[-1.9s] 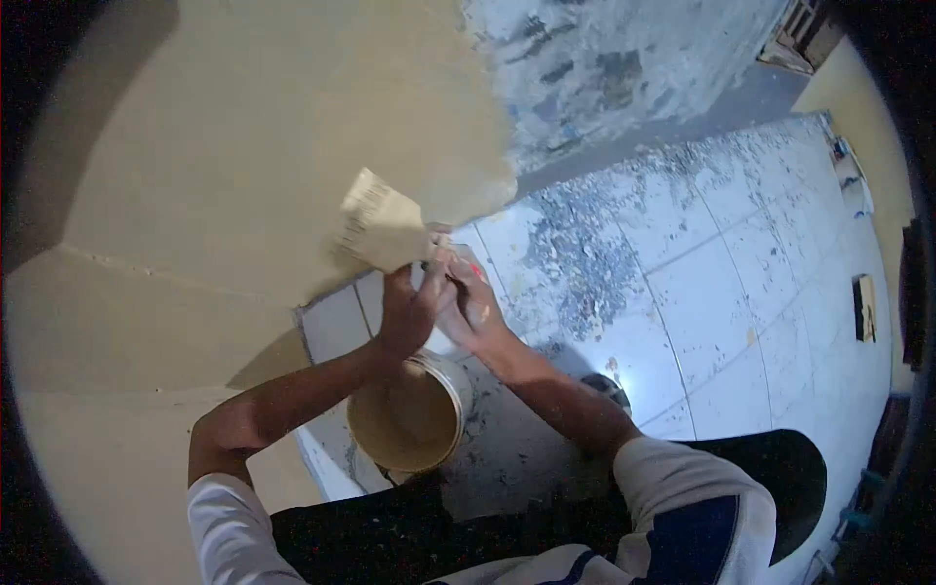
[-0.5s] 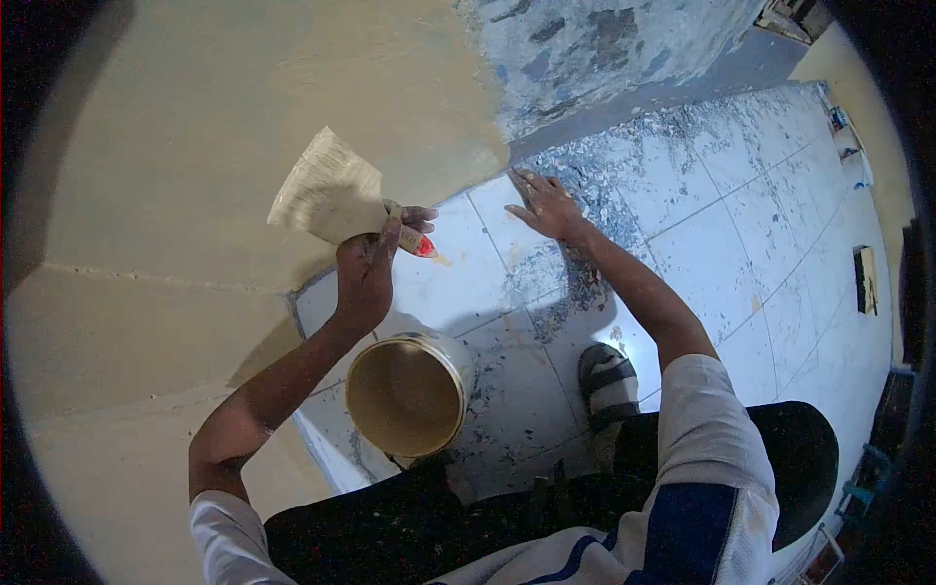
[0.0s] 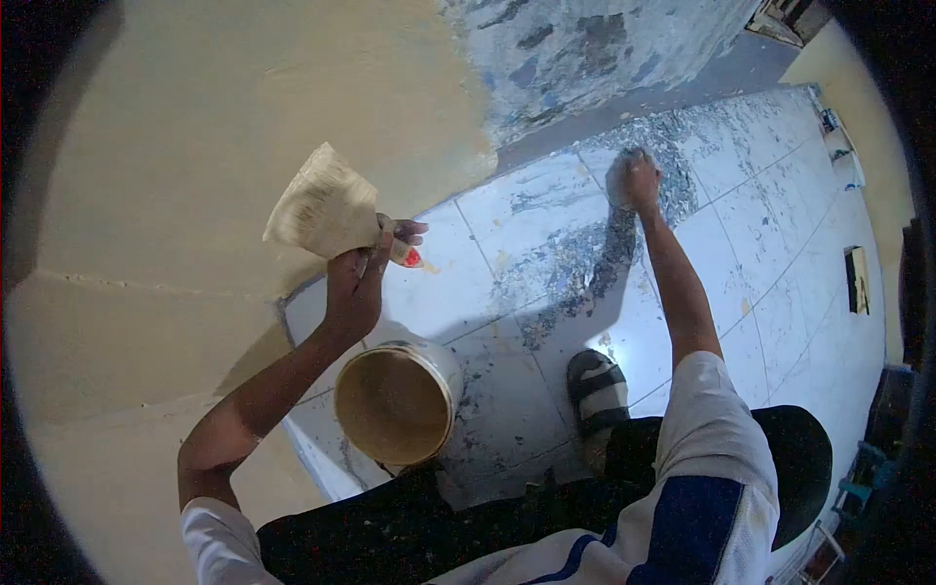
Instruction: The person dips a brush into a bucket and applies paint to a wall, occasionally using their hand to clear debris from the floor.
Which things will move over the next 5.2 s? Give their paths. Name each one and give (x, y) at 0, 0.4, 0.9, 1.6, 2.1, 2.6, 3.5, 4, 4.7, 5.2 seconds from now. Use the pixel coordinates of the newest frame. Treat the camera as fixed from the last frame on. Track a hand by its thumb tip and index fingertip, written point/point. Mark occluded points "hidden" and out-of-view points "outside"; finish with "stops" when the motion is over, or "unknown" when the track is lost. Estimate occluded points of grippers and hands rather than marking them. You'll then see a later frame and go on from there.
wide paintbrush with red-tipped handle: (342, 218) (373, 207) (361, 212) (382, 241) (395, 220) (399, 207) (388, 206) (389, 216) (401, 223) (375, 225)
pile of grey-blue paint flakes: (622, 205) (629, 220) (636, 218) (642, 196) (630, 224) (645, 208) (673, 209) (673, 201) (663, 218) (663, 210)
left hand: (387, 233)/(403, 233) (420, 224)/(438, 227) (408, 231)/(427, 232) (425, 266)/(438, 265) (433, 248)/(446, 256) (440, 239)/(455, 242) (424, 234)/(437, 237) (428, 246)/(440, 253) (435, 261)/(446, 273) (410, 255)/(421, 262)
right hand: (620, 165)/(627, 149) (505, 253)/(492, 220) (583, 171)/(586, 149) (609, 159)/(611, 140) (464, 344)/(456, 303) (537, 234)/(547, 199) (478, 255)/(478, 216) (572, 200)/(581, 171) (494, 275)/(492, 244) (572, 248)/(567, 219)

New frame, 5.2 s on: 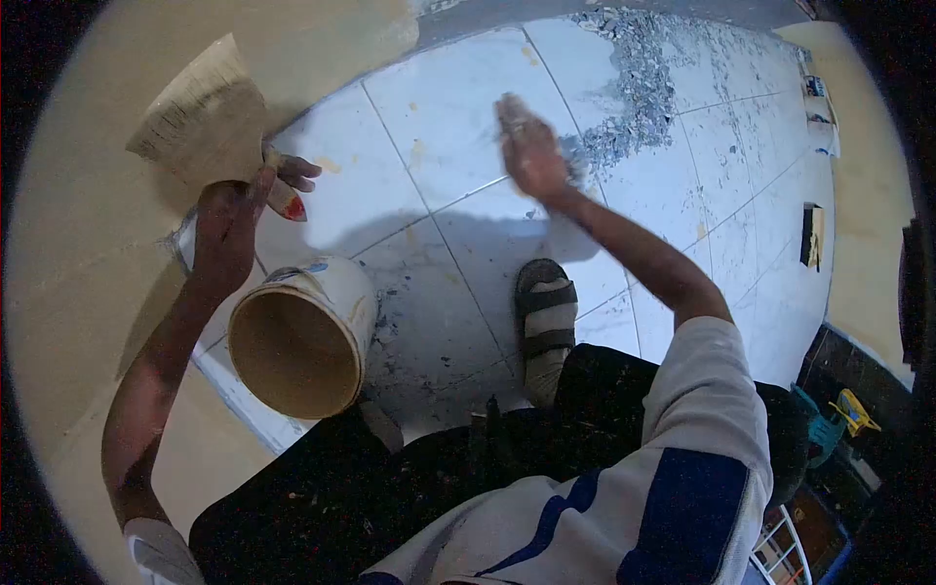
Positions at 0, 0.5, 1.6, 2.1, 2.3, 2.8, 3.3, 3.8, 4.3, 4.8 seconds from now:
wide paintbrush with red-tipped handle: (222, 136) (227, 145) (284, 124) (279, 95) (367, 56) (492, 43) (447, 77) (442, 71) (459, 56) (457, 20)
pile of grey-blue paint flakes: (632, 111) (652, 96) stops
left hand: (272, 170)/(294, 174) (280, 180)/(310, 185) (337, 176)/(350, 164) (322, 150)/(307, 116) (349, 162)/(332, 104) outside/(472, 546) (404, 506)/(404, 453) (361, 535)/(357, 467) (362, 550)/(354, 485) (359, 547)/(349, 484)
right hand: (510, 140)/(506, 105) (523, 99)/(538, 71) (353, 121)/(365, 97) (319, 168)/(319, 162) (373, 126)/(365, 153) (515, 72)/(485, 96) (460, 103)/(454, 106) (452, 93)/(454, 94) (471, 83)/(467, 88) (476, 49)/(472, 49)

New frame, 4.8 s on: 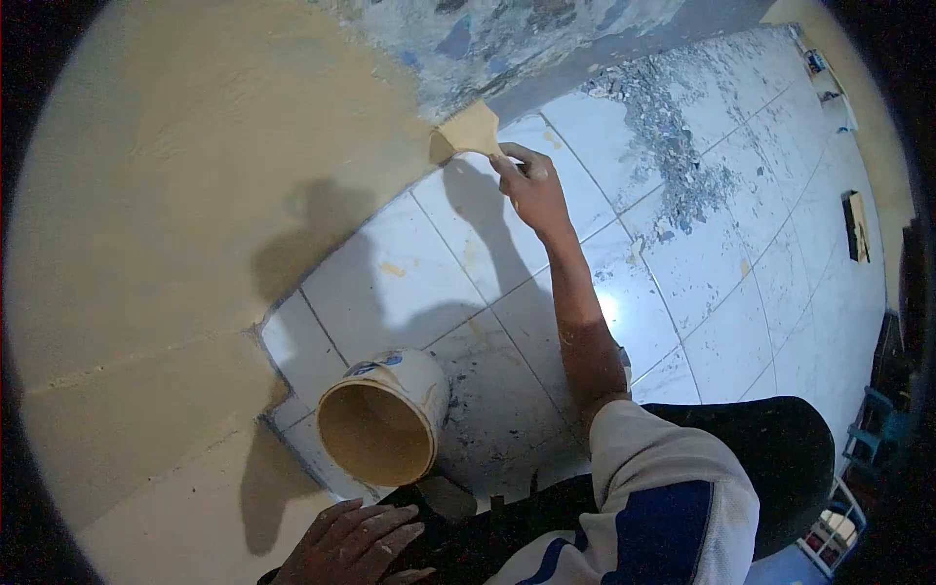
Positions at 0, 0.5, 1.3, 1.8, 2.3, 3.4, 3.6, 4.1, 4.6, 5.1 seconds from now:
wide paintbrush with red-tipped handle: (475, 135) (484, 169) (470, 135) (450, 114) (437, 86) (444, 77) (479, 164) outside (466, 147) outside
left hand: (418, 574)/(415, 525) (414, 566)/(409, 516) (418, 571)/(411, 521) (417, 576)/(415, 530) (419, 572)/(412, 533) outside/(422, 562) outside/(436, 570) outside/(431, 559) outside/(428, 564) outside/(440, 571)
right hand: (497, 161)/(495, 157) (498, 189)/(504, 188) (488, 170)/(492, 166) (470, 147)/(473, 144) (463, 131)/(469, 127) (469, 126)/(477, 118) (492, 177)/(504, 168) (448, 34)/(456, 30) (486, 166)/(493, 162) (432, 39)/(442, 35)

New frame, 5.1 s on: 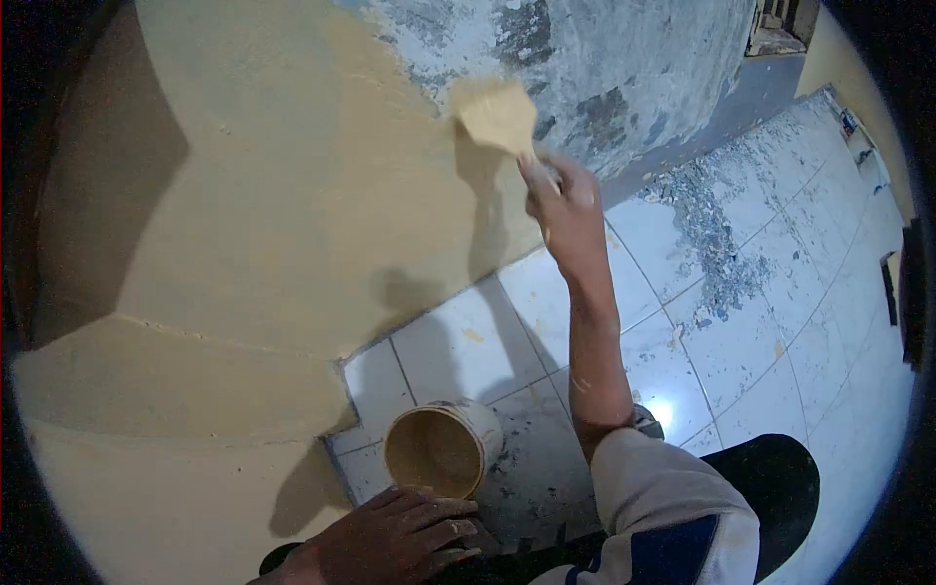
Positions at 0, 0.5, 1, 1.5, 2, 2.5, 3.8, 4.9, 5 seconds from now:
wide paintbrush with red-tipped handle: (503, 124) (517, 196) (491, 189) (448, 36) (491, 305) (395, 459) hidden (424, 252) (486, 181)
left hand: (464, 555)/(472, 528) (464, 551)/(466, 516) (472, 563)/(475, 526) (462, 555)/(465, 512) (465, 564)/(463, 525) outside/(466, 559) outside/(453, 571) (456, 584)/(455, 551) (459, 584)/(465, 550)
right hand: (525, 173)/(530, 167) (529, 235)/(535, 231) (509, 222)/(517, 212) (481, 101)/(490, 85) (521, 314)/(532, 305) (403, 439)/(395, 426) (453, 483)/(453, 479) (482, 278)/(470, 270) (531, 236)/(522, 218)

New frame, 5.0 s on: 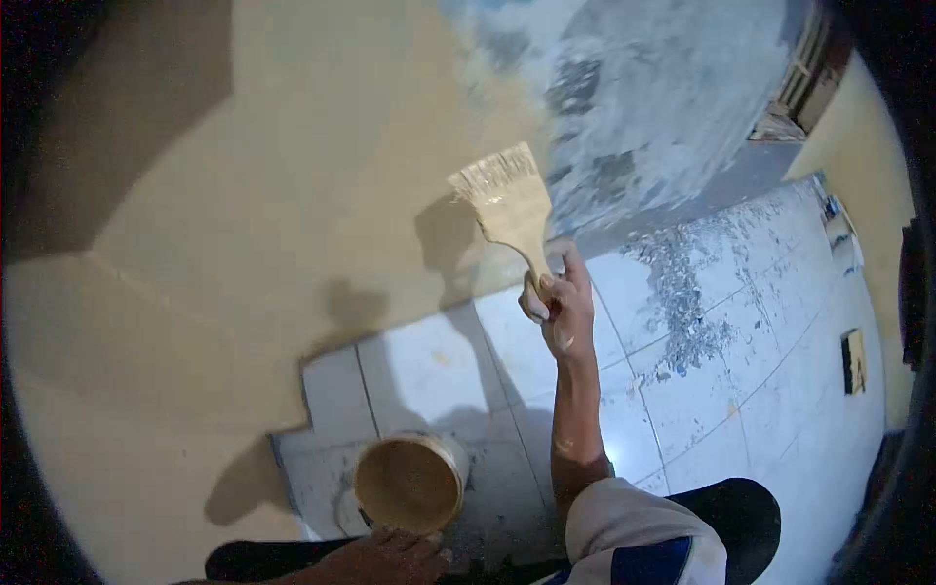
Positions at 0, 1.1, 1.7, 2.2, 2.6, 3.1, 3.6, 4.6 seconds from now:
wide paintbrush with red-tipped handle: (512, 212) (512, 202) outside (392, 336) (353, 467) (375, 487) (361, 485) (398, 498)
left hand: outside/(445, 566) outside/(473, 548) outside/(441, 559) (308, 444)/(305, 445) (344, 456)/(353, 461) (346, 468)/(353, 474) (353, 469)/(358, 468) (364, 471)/(369, 469)
right hand: (544, 272)/(537, 253) (542, 250)/(526, 254) (624, 42)/(607, 62) (429, 323)/(430, 321) (365, 451)/(354, 443) (390, 494)/(382, 485) (379, 484)/(359, 475) (396, 489)/(396, 484)

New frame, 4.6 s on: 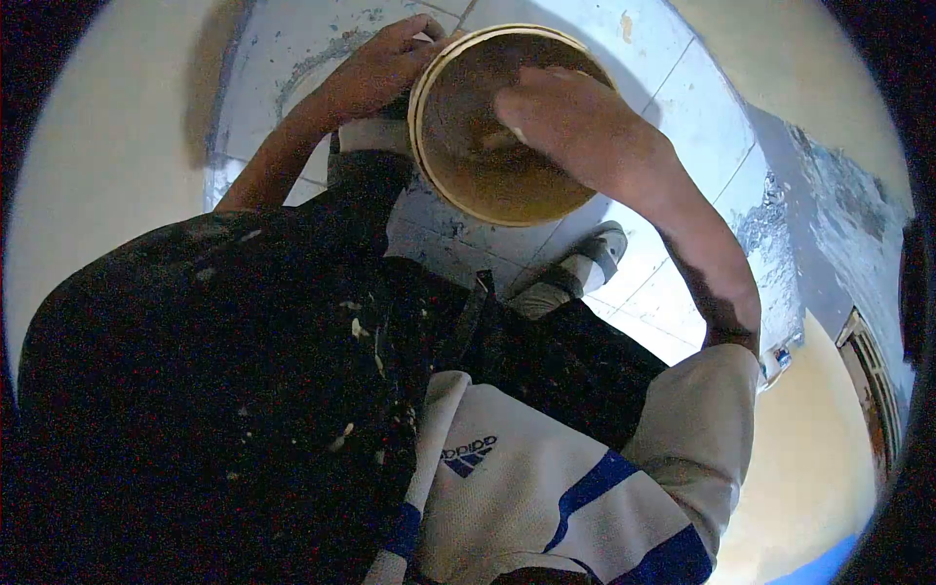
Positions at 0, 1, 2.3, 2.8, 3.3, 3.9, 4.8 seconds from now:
wide paintbrush with red-tipped handle: (500, 139) hidden (864, 112) hidden hidden hidden hidden
left hand: (447, 47)/(440, 48) (454, 49)/(439, 43) outside (785, 163)/(783, 109) (664, 133)/(667, 103) (665, 97)/(666, 71) (664, 109)/(665, 80)
right hand: (517, 125)/(516, 115) (469, 111)/(445, 91) (875, 175)/(857, 135) unknown

